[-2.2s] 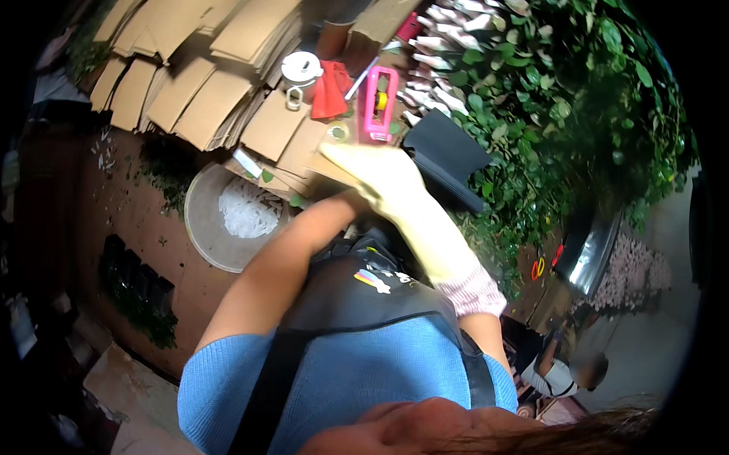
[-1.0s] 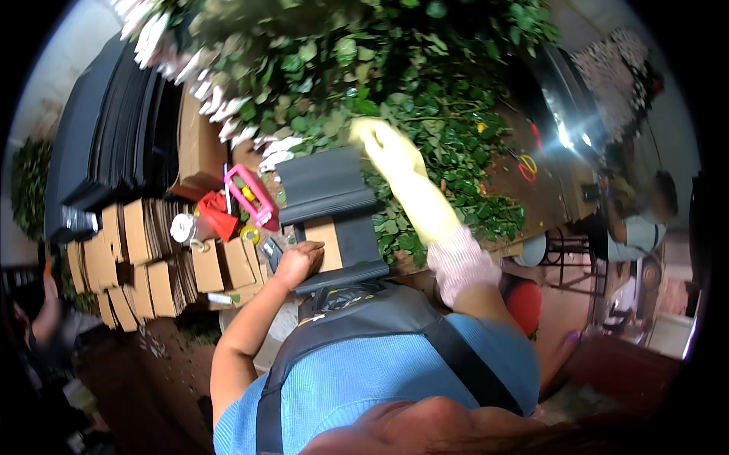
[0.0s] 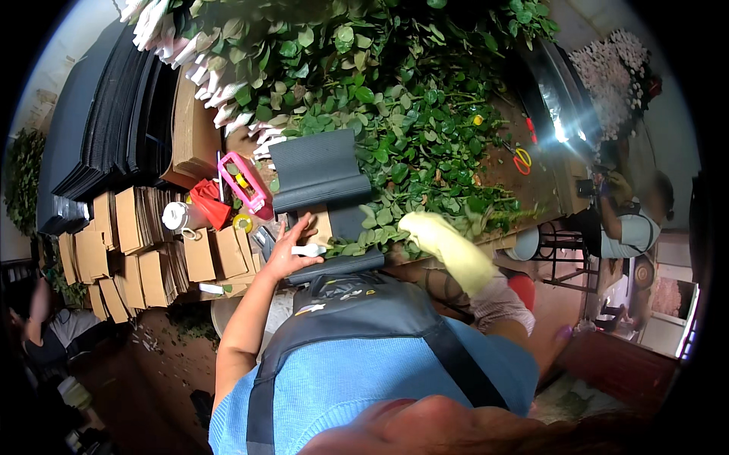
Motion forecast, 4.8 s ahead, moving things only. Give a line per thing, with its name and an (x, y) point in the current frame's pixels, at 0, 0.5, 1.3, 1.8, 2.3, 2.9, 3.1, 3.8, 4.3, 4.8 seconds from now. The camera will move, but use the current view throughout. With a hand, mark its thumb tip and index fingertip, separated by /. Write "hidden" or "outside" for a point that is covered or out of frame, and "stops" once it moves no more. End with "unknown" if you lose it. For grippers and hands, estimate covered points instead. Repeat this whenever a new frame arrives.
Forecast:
leafy rose with white-wrapped bud: hidden (360, 98) (396, 44) (386, 226) (378, 232) hidden hidden hidden hidden hidden
leafy rose with white-wrapped bud: hidden hidden (361, 118) (361, 118) (402, 97) (381, 197) (382, 218) stops
leafy rose with white-wrapped bud: hidden hidden hidden hidden hidden hidden hidden hidden (403, 113) (418, 96)
left hand: (321, 260)/(315, 229) (316, 261)/(316, 248) (321, 256)/(321, 245) (318, 257)/(315, 225) (314, 243)/(314, 236) (308, 243)/(305, 230) (307, 243)/(301, 216) (310, 245)/(313, 225) (309, 238)/(313, 225) (307, 235)/(309, 224)
right hand: (406, 228)/(406, 232) (375, 110)/(375, 104) (451, 88)/(442, 76) (413, 220)/(417, 219) (404, 107)/(394, 100) (423, 191)/(404, 182) (391, 213)/(391, 211) (379, 127)/(378, 119) (406, 122)/(403, 114) (449, 96)/(445, 89)

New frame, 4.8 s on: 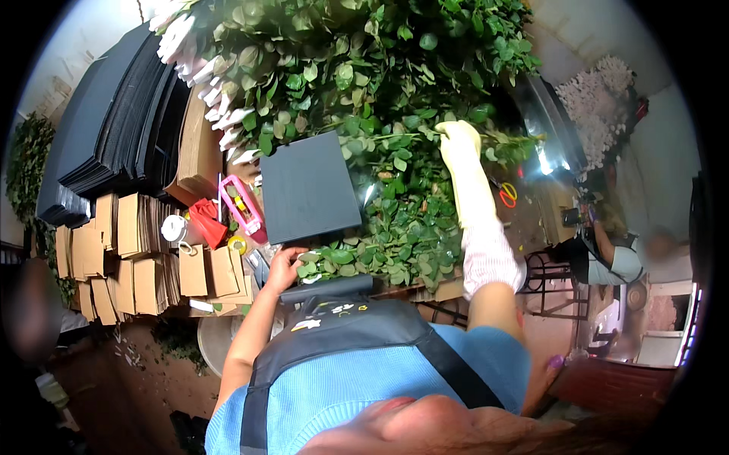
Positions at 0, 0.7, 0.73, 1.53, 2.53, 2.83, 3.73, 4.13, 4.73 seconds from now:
leafy rose with white-wrapped bud: (416, 134) (492, 115) (478, 113) (382, 243) (377, 247) (377, 247) (377, 247) (377, 247) hidden
leafy rose with white-wrapped bud: hidden hidden hidden hidden hidden (359, 169) (409, 136) (368, 151) (363, 237)
left hand: (301, 260)/(305, 250) (302, 260)/(306, 250) (302, 260)/(306, 250) (296, 257)/(285, 241) (298, 259)/(298, 238) (298, 259)/(298, 237) (305, 256)/(301, 245) (310, 254)/(305, 245) (316, 255)/(309, 246)
right hand: (444, 135)/(441, 128) (495, 137)/(494, 132) (496, 136)/(496, 129) (417, 242)/(409, 235) (445, 125)/(447, 106) (389, 186)/(386, 182) (440, 137)/(428, 116) (418, 139)/(406, 126) (354, 252)/(352, 237)

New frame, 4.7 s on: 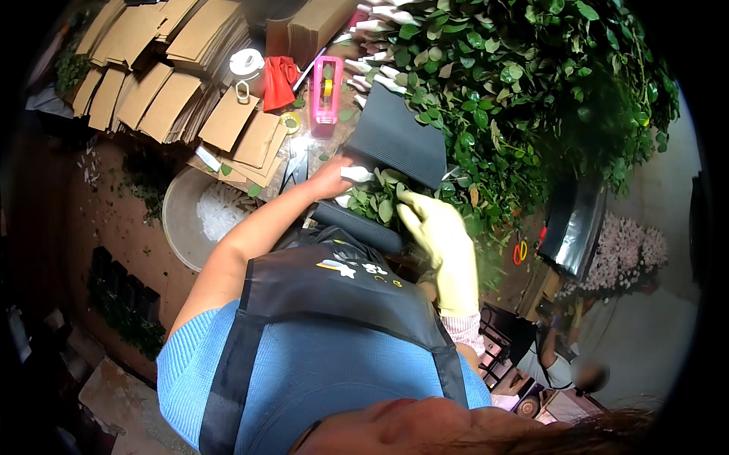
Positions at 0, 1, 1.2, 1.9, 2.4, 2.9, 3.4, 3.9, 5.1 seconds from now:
left hand: (353, 182)/(352, 170) (308, 134)/(311, 146) (346, 161)/(334, 161) (334, 161)/(323, 161) (351, 191)/(351, 181) (331, 180)/(322, 170) (322, 170)/(317, 175) (340, 196)/(331, 192) (338, 204)/(339, 167)
right hand: (403, 208)/(408, 192) (375, 189)/(387, 181) (371, 186)/(383, 179) (365, 191)/(380, 181) (364, 187)/(381, 174) (360, 202)/(367, 195) (353, 200)/(365, 197) (355, 206)/(353, 194) (350, 198)/(359, 194)

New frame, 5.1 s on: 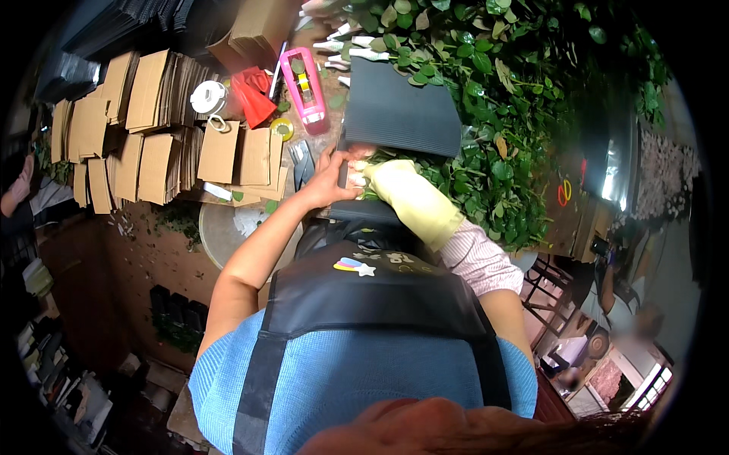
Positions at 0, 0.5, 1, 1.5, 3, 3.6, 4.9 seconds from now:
black corrugated wrapping sheet: (396, 139) (396, 139) (396, 139) (396, 139) (387, 181) (392, 170) (393, 171)
left hand: (359, 194)/(349, 156) (361, 185)/(354, 157) (360, 174)/(352, 154) (362, 161)/(349, 148) (334, 160)/(334, 151) (381, 189)/(398, 154) (382, 187)/(395, 154)
right hand: (369, 185)/(378, 177) (377, 176)/(377, 165) (376, 164)/(378, 159) (377, 172)/(378, 163) (397, 188)/(395, 154) (373, 222)/(372, 200) (385, 173)/(382, 168)

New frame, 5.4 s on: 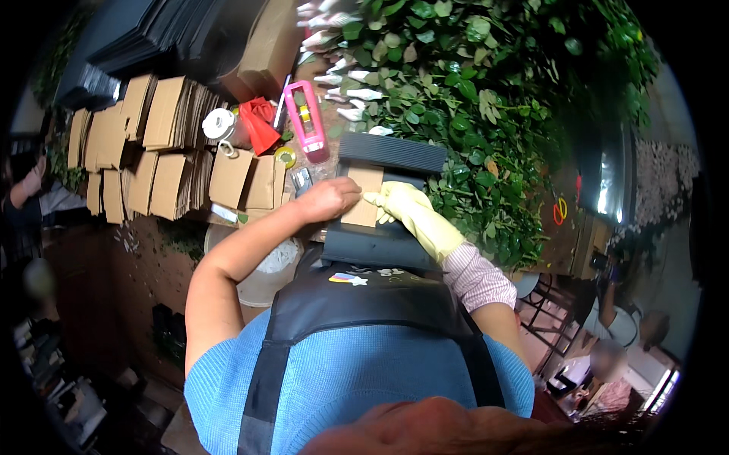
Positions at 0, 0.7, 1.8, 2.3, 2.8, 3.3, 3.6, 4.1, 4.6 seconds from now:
leafy rose with white-wrapped bud: hidden hidden (431, 91) (429, 227) (432, 233) stops
leafy rose with white-wrapped bud: hidden hidden hidden hidden hidden (450, 91) (441, 107) hidden hidden
left hand: (348, 203)/(359, 194) (348, 210)/(353, 198) (344, 207)/(351, 197) (347, 226)/(350, 179) (342, 218)/(348, 206) stops
right hand: (366, 199)/(377, 207) (422, 172)/(411, 165) (456, 98)/(454, 90) (467, 245)/(461, 237) (470, 159)/(470, 137) (471, 91)/(470, 84) (467, 114)/(466, 89) (433, 163)/(425, 159) (488, 100)/(489, 91)

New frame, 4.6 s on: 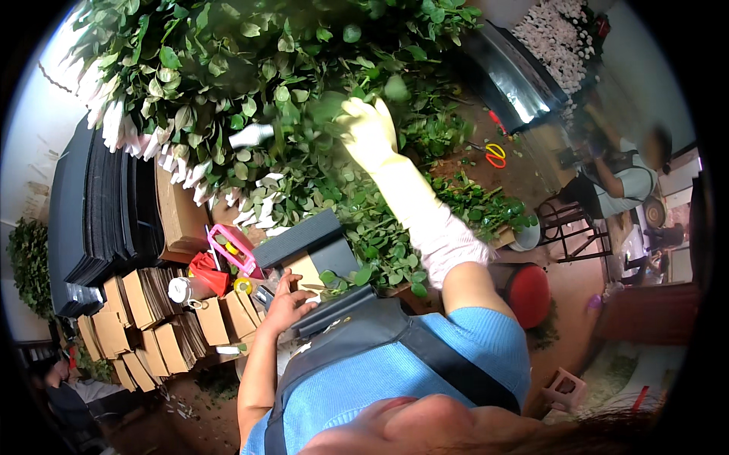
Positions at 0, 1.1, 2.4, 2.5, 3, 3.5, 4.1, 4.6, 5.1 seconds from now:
leafy rose with white-wrapped bud: hidden hidden hidden hidden (338, 138) (373, 252) (372, 245) hidden hidden
leafy rose with white-wrapped bud: hidden hidden hidden hidden hidden hidden hidden (329, 220) (385, 228)
left hand: (315, 306)/(314, 296) (316, 309)/(317, 299) (319, 305)/(312, 282) (318, 304)/(311, 286) (314, 295)/(312, 285) (321, 290)/(306, 264) (315, 280)/(310, 268) (317, 275)/(304, 261) (317, 275)/(307, 256)
right hand: (350, 134)/(346, 125) (377, 215)/(361, 208) (401, 262)/(390, 251) (380, 218)/(370, 208) (344, 136)/(338, 129) (392, 251)/(385, 247) outside (393, 181)/(374, 180) (429, 215)/(407, 202)

